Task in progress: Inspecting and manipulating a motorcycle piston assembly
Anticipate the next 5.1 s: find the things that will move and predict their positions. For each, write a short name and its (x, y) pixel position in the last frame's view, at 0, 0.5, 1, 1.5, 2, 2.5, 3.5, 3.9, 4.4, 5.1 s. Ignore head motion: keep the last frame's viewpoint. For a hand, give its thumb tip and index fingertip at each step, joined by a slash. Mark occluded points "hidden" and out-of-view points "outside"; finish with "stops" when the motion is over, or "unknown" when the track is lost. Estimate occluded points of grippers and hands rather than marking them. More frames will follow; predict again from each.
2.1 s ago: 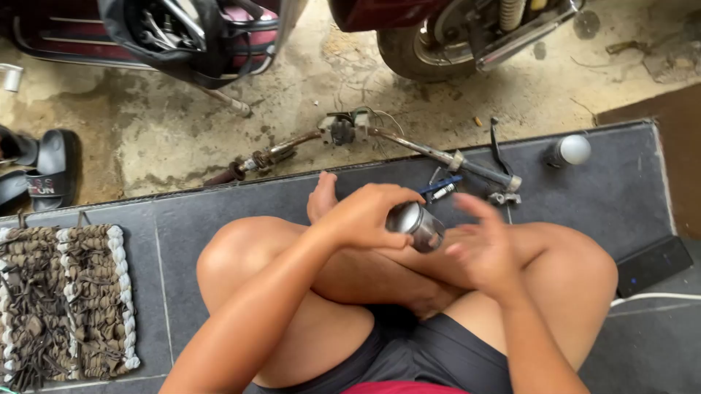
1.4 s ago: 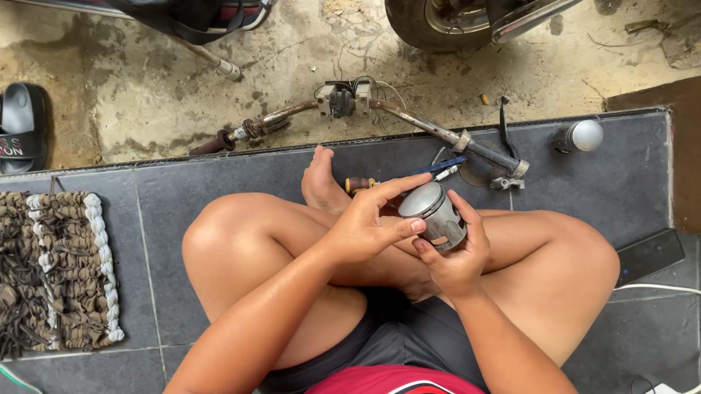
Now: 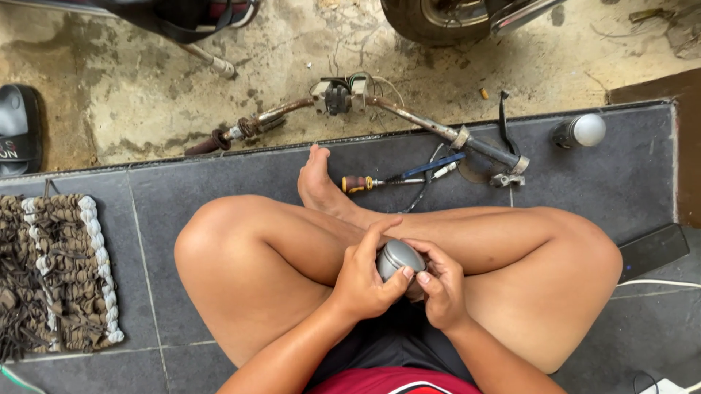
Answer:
silver metal piston: (401, 265) (400, 266) (401, 274) (400, 272) (410, 267) (409, 278) (377, 242) (384, 248) (386, 244) (387, 225)
blue-handled small brush: (428, 166) (428, 166) (428, 166) (428, 166) (428, 166) (428, 166) (428, 166) (428, 166) (424, 184) (465, 177)
left hand: (410, 269)/(400, 220) (405, 270)/(403, 222) (403, 265)/(408, 229) (400, 259)/(403, 227) (422, 288)/(420, 229) (420, 303)/(412, 219) (380, 243)/(376, 209) (390, 250)/(387, 217) (397, 245)/(393, 213) (377, 220)/(400, 188)
right hand: (420, 272)/(405, 243) (422, 276)/(407, 241) (424, 274)/(405, 249) (426, 268)/(400, 241) (427, 282)/(409, 235) (436, 296)/(413, 247) (430, 208)/(443, 176) (413, 185)/(425, 162) (428, 168)/(425, 166) (485, 181)/(474, 173)

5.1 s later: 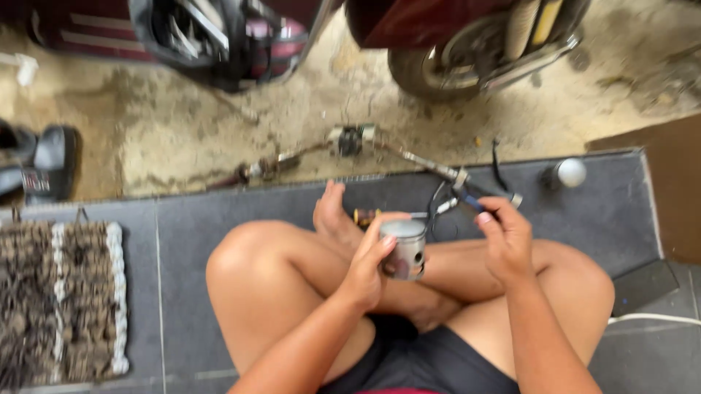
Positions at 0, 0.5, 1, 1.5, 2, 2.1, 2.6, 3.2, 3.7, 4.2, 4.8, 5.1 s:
silver metal piston: (404, 248) (399, 259) (409, 260) (413, 257) (419, 271) (414, 268) stops
blue-handled small brush: (471, 201) (425, 254) (450, 255) (453, 261) (455, 272) (457, 263) (454, 262) (429, 270) (441, 264) (439, 264) (439, 269) (449, 254)
left hand: (396, 242)/(414, 217) (386, 242)/(407, 229) (398, 247)/(418, 229) (421, 265)/(405, 229) (430, 274)/(427, 248) (425, 268)/(423, 245) (421, 265)/(424, 244) (420, 262)/(418, 238) (389, 243)/(421, 237) (413, 258)/(412, 237) (428, 266)/(421, 238) (419, 259)/(420, 233)
right hand: (486, 214)/(476, 207) (444, 248)/(444, 258) (453, 249)/(456, 259) (446, 262)/(451, 269) (446, 271)/(451, 277) (450, 262)/(459, 268) (451, 255)/(459, 263) (434, 267)/(445, 269) (439, 257)/(447, 262) (442, 260)/(450, 267) (441, 259)/(451, 263) (448, 244)/(455, 254)

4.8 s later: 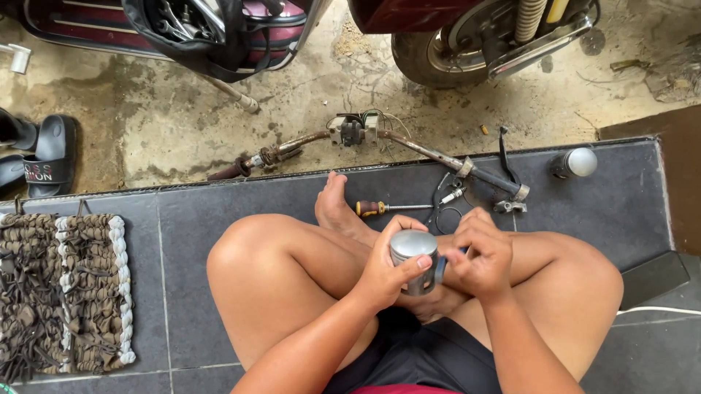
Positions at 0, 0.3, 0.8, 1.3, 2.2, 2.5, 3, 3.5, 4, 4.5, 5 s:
silver metal piston: (414, 260) (413, 259) (411, 258) (410, 257) (408, 258) (405, 255) (404, 257) (405, 249) (407, 253) stops
blue-handled small brush: (442, 265) (448, 250) (442, 250) (436, 255) (438, 236) (438, 240) (438, 244) (438, 238) (440, 242) (439, 234) (436, 238)
left hand: (430, 259)/(423, 230) (421, 251)/(422, 225) (420, 252)/(421, 213) (418, 250)/(405, 201) (412, 244)/(408, 216) (402, 247)/(404, 216) (393, 243)/(400, 214) (380, 244)/(398, 218) (387, 244)/(409, 221) (387, 236)/(407, 212) (397, 236)/(410, 218)
right hand: (443, 252)/(453, 256) (450, 236)/(458, 247) (445, 236)/(454, 247) (437, 245)/(448, 255) (445, 224)/(451, 240) (447, 237)/(451, 245) (442, 250)/(446, 250) (445, 240)/(447, 245) (449, 246)/(452, 252) (442, 236)/(444, 246) (442, 232)/(445, 244)

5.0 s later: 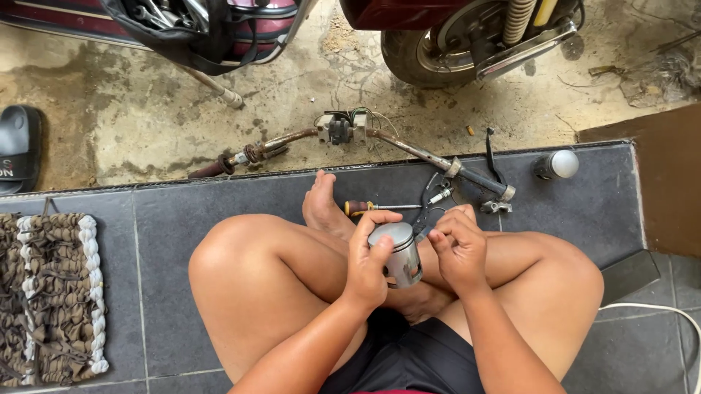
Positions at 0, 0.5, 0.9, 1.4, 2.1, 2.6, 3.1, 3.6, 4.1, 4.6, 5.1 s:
blue-handled small brush: (424, 235) (421, 236) (415, 243) (423, 234) (426, 233) (426, 235) (422, 236) (425, 233) (426, 236) (429, 250) (434, 263)
left hand: (387, 235)/(398, 216) (386, 233)/(383, 198) (393, 234)/(379, 196) (382, 235)/(381, 193) (381, 237)/(389, 194) (387, 236)/(385, 194) (384, 238)/(380, 195) (384, 239)/(383, 195) (394, 244)/(393, 199) (390, 243)/(398, 202) (398, 248)/(414, 215)
right hand: (431, 230)/(434, 242) (428, 234)/(431, 244) (422, 239)/(428, 248) (426, 233)/(430, 246) (433, 229)/(436, 241) (432, 230)/(436, 244) (429, 231)/(434, 246) (433, 229)/(438, 244) (437, 232)/(437, 245) (432, 241)/(439, 254) (429, 244)/(440, 260)

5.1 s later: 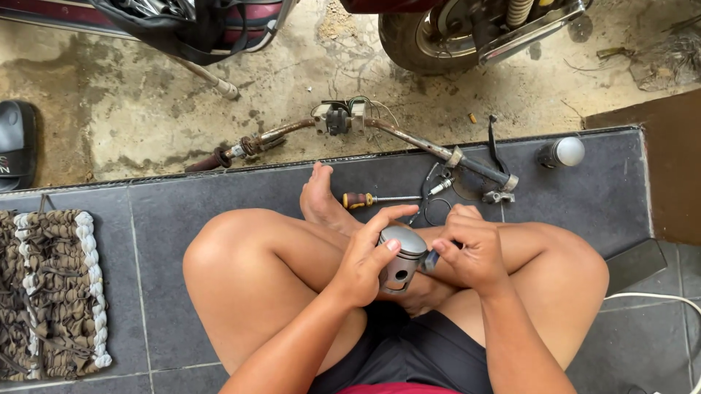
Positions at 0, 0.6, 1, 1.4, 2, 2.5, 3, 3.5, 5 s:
blue-handled small brush: (434, 258) (436, 252) (434, 251) (435, 248) (437, 245) (435, 245) (434, 245) (434, 245) (430, 229)
left hand: (397, 244)/(414, 209) (408, 245)/(414, 198) (404, 236)/(413, 191) (409, 238)/(412, 205) (398, 238)/(407, 201) (408, 239)/(411, 200) (400, 238)/(403, 199) (404, 244)/(400, 198) (378, 233)/(390, 198)
right hand: (429, 239)/(440, 255) (434, 229)/(450, 246) (431, 226)/(447, 247) (432, 224)/(450, 244) (433, 223)/(453, 239) (433, 220)/(451, 241) (437, 222)/(444, 241) (441, 232)/(440, 243) (441, 218)/(429, 236)

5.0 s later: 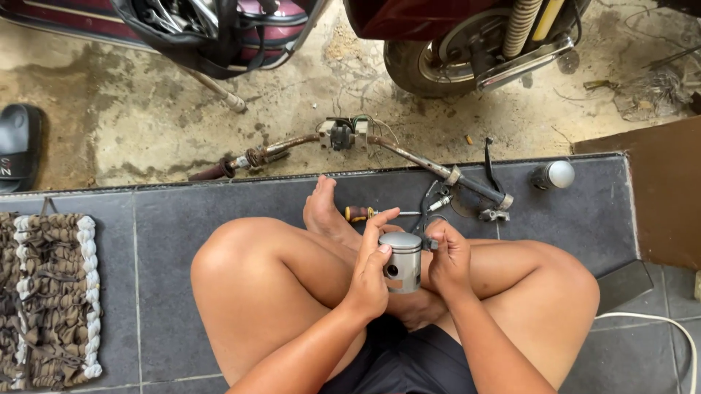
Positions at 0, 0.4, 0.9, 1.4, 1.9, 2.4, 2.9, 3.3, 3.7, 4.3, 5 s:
blue-handled small brush: (432, 243) (422, 241) (426, 250) (423, 249) (424, 243) (420, 245) (421, 243) (417, 253) (419, 243) (418, 251) (422, 244)
left hand: (384, 244)/(395, 211) (384, 249)/(381, 210) (397, 260)/(390, 209) (400, 253)/(379, 202) (397, 252)/(384, 207) (386, 249)/(378, 203) (402, 247)/(378, 203) (385, 246)/(379, 202) (386, 247)/(380, 204) (401, 248)/(381, 200) (403, 250)/(379, 195)
right hand: (442, 232)/(430, 249) (424, 248)/(419, 243) (432, 250)/(428, 246) (431, 244)/(429, 245) (432, 240)/(430, 241) (428, 240)/(426, 241) (430, 238)/(429, 241) (424, 246)/(422, 248) (428, 239)/(425, 241) (425, 248)/(423, 251) (430, 240)/(428, 244)

